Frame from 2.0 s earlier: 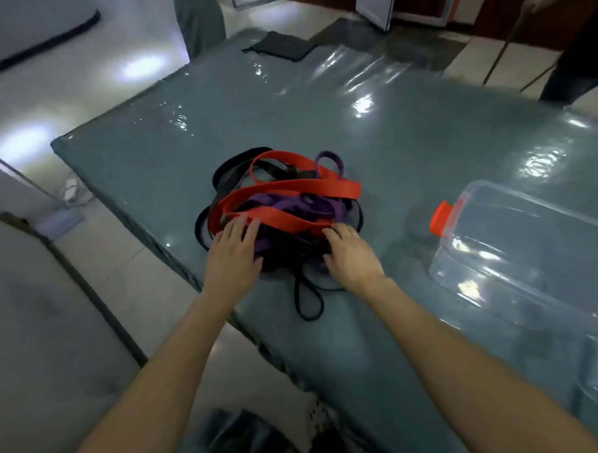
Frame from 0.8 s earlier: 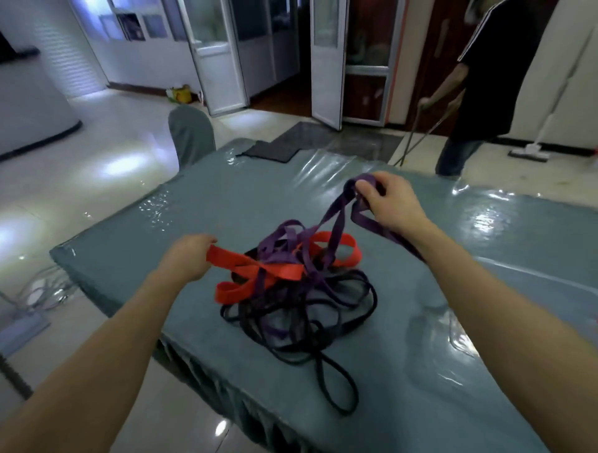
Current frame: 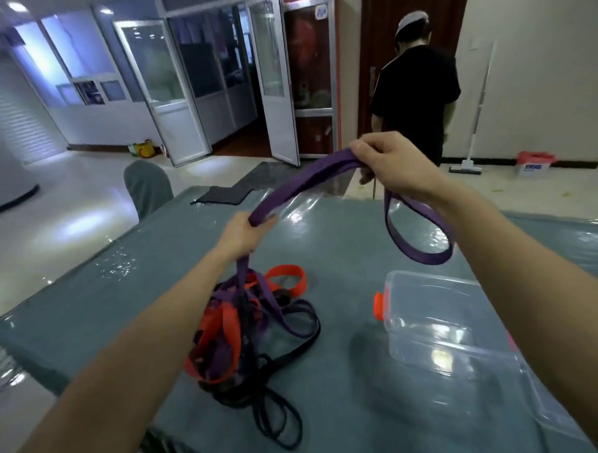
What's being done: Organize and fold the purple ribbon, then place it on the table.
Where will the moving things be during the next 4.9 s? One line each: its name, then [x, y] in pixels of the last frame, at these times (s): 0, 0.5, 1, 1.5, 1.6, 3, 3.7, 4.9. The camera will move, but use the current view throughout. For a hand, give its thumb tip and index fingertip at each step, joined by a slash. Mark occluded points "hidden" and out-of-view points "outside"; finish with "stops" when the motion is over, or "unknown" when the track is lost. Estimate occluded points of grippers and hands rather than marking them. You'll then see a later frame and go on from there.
purple ribbon: [313, 176] [275, 221] [290, 229] [319, 179] [300, 168] [343, 314] [360, 313] [334, 313]
thin black ribbon: [271, 406] [271, 406] [271, 406] [271, 406] [271, 406] [271, 406] [271, 406] [237, 259]
left hand: [279, 219]/[266, 233] [280, 227]/[275, 193] [293, 239]/[304, 240] [280, 220]/[280, 231] [265, 171]/[258, 173] [233, 228]/[233, 220] [310, 318]/[340, 293] [234, 194]/[238, 202]
right hand: [349, 142]/[353, 168] [281, 220]/[284, 218] [278, 233]/[290, 226] [350, 164]/[355, 181] [346, 173]/[359, 201] [330, 246]/[342, 257] [396, 308]/[388, 308] [356, 291]/[365, 297]

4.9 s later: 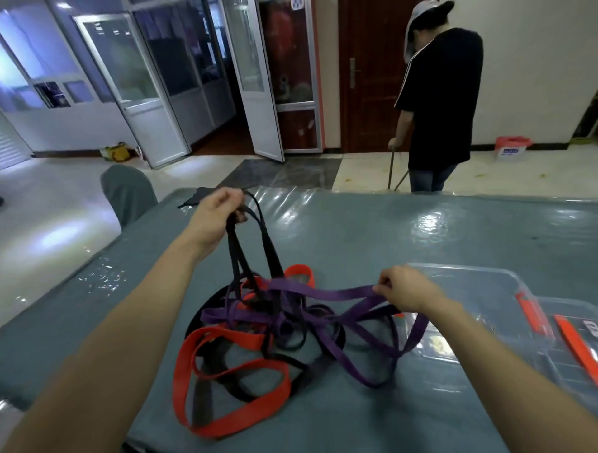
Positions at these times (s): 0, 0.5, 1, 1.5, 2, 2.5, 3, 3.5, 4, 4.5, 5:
purple ribbon: [355, 313] [355, 320] [363, 314] [333, 212] [236, 159] [262, 241] [369, 177] [483, 253] [512, 273] [462, 299] [521, 378]
thin black ribbon: [257, 266] [258, 268] [256, 302] stops
left hand: [240, 195]/[245, 203] [257, 222]/[255, 220] [245, 266]/[231, 243] [281, 151]/[286, 153] [110, 185]/[114, 211] [229, 304]/[232, 257] [358, 177]/[354, 174] outside/[596, 123] [544, 152]/[542, 145] [377, 269]/[390, 270] [568, 447]/[531, 371]
right hand: [375, 288]/[385, 294] [365, 289]/[377, 296] [355, 258]/[357, 259] [328, 237]/[326, 227] [277, 196]/[276, 189] [251, 204]/[257, 197] [382, 229]/[387, 228] [475, 294]/[474, 273] [554, 349]/[547, 333] [549, 346]/[549, 333] [552, 381]/[569, 365]

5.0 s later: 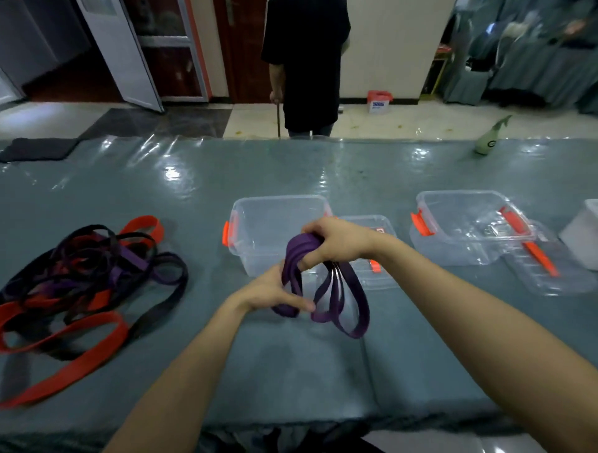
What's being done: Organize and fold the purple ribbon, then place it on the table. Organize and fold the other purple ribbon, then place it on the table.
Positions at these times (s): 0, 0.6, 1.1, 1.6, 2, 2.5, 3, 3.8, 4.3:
purple ribbon: [313, 276] [364, 314] [363, 283] [359, 285] [352, 281] stops
purple ribbon: [107, 262] [107, 262] [107, 262] [107, 262] [107, 262] [107, 262] [137, 272] [104, 251] [103, 261]
wide black ribbon: [103, 322] [103, 322] [103, 322] [103, 322] [103, 322] [103, 322] [103, 322] [103, 322] [141, 291]
thin black ribbon: [79, 257] [79, 257] [79, 257] [79, 257] [79, 257] [79, 257] [112, 256] [63, 282] [63, 282]
left hand: [313, 310]/[310, 267] [367, 325]/[363, 320] [374, 294]/[334, 270] [342, 301]/[333, 287] [209, 339]/[199, 330] [104, 310]/[73, 298] [104, 298]/[90, 288] [104, 286]/[93, 274] [136, 289]/[145, 286]
right hand: [303, 267]/[313, 253] [364, 279]/[371, 280] [386, 301]/[385, 291] [379, 303]/[383, 295] [276, 322]/[276, 323] [160, 286]/[173, 260] [162, 287]/[168, 291] [154, 221]/[168, 212] [151, 236]/[149, 232]

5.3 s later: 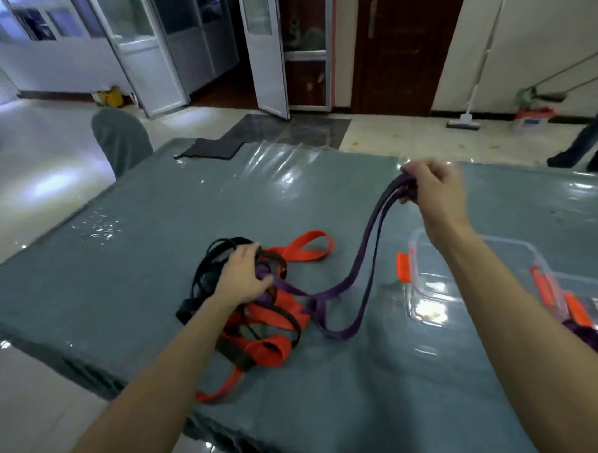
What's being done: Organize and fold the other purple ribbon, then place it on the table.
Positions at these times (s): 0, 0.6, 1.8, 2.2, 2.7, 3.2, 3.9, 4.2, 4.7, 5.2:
purple ribbon: [360, 262] [416, 312] [506, 327] [539, 347] [564, 357] [476, 310] [405, 315] [428, 342] [407, 215] [397, 362]
left hand: [272, 279]/[255, 247] [369, 283]/[370, 280] [511, 266]/[504, 243] [561, 297]/[554, 278] [447, 389]/[435, 353] [333, 330]/[338, 327] [271, 380]/[262, 351] [429, 295]/[423, 277] [379, 239]/[368, 235] [321, 391]/[320, 352]
right hand: [408, 173]/[400, 175] [508, 297]/[505, 290] [535, 341]/[546, 274] [538, 349]/[531, 332] [571, 333]/[578, 313] [581, 363]/[580, 345] [431, 306]/[420, 273] [437, 268]/[409, 226] [460, 265]/[462, 257] [412, 303]/[429, 285]

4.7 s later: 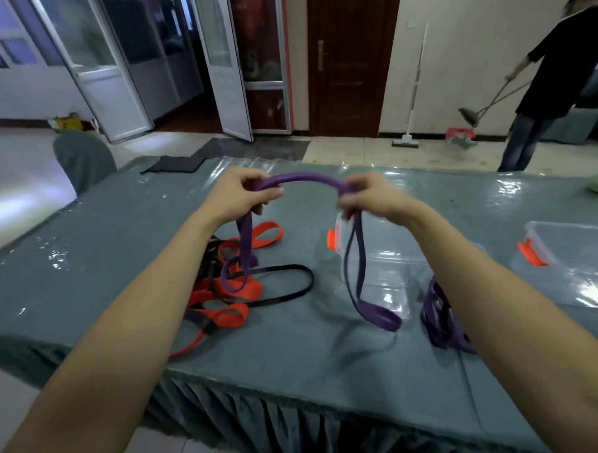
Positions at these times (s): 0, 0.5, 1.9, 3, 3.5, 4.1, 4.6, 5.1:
purple ribbon: [304, 179] [310, 283] [342, 313] [301, 152] [277, 170] [337, 216] [321, 146] [380, 227]
left hand: [283, 192]/[276, 191] [267, 335]/[267, 308] [317, 273]/[312, 259] outside outside/[204, 10] [324, 174]/[327, 167] [281, 172]/[280, 170] [410, 229]/[403, 237]
right hand: [339, 209]/[339, 204] [312, 238]/[326, 229] [366, 295]/[363, 270] [312, 150]/[321, 137] [325, 252]/[330, 248] [346, 158]/[335, 152] [359, 182]/[357, 176] [394, 154]/[392, 144]

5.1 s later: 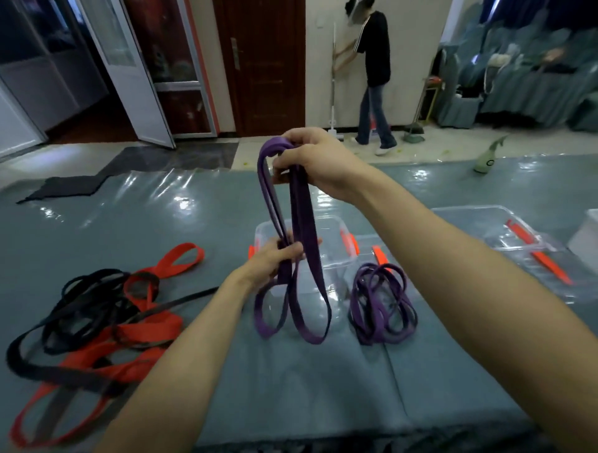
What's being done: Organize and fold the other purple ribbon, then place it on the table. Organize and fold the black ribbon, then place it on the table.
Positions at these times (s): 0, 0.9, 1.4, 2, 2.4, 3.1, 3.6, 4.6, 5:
purple ribbon: [294, 238] [379, 258] [360, 319] [355, 317] [351, 315] [352, 315] [352, 315] [352, 315] hidden
wide black ribbon: [47, 350] [47, 350] [47, 350] [47, 350] [47, 350] [47, 350] outside outside outside
red ribbon: [126, 336] [126, 336] [126, 336] [126, 336] [126, 336] [126, 336] [135, 334] [171, 318] [166, 321]
left hand: [312, 244]/[314, 247] [363, 278]/[364, 277] [390, 282]/[375, 274] [357, 305]/[351, 294] [338, 304]/[333, 302] [114, 395]/[102, 372] [114, 385]/[100, 375] [91, 322]/[90, 317] [56, 329]/[52, 317]
right hand: [279, 170]/[274, 161] [449, 233]/[444, 237] [409, 318]/[406, 333] [402, 316]/[396, 312] [391, 305]/[380, 290] [175, 352]/[176, 329] [162, 342]/[170, 320] [192, 304]/[208, 299] [160, 289]/[169, 270]

